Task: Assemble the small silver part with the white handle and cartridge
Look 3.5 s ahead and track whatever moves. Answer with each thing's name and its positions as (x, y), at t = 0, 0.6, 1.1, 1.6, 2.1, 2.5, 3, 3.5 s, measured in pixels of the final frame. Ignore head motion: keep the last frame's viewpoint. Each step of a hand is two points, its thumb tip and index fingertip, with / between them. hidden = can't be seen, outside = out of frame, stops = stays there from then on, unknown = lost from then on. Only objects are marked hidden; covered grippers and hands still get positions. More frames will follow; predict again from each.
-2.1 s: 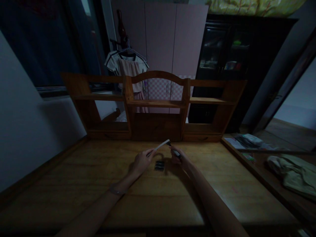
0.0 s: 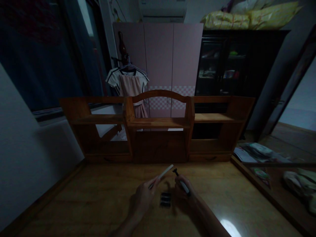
left hand: (158, 180)/(160, 177) (158, 180)/(161, 176) (158, 181)/(160, 176) (159, 181)/(160, 178) (157, 180)/(159, 175) (160, 182)/(163, 181) (155, 180)/(157, 170) (157, 180)/(159, 170)

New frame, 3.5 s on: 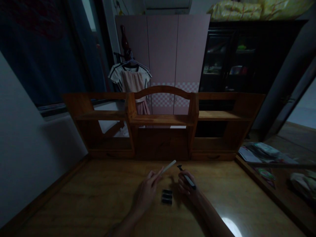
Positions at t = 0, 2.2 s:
right hand: (182, 172)/(188, 182) (187, 183)/(185, 183)

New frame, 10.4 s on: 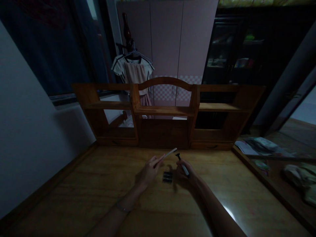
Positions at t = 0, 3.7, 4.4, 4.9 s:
white toothbrush: (161, 159) (136, 192) stops
left hand: (163, 162)/(165, 155) (169, 174)/(168, 173) (168, 184)/(166, 178) (169, 184)/(168, 180)

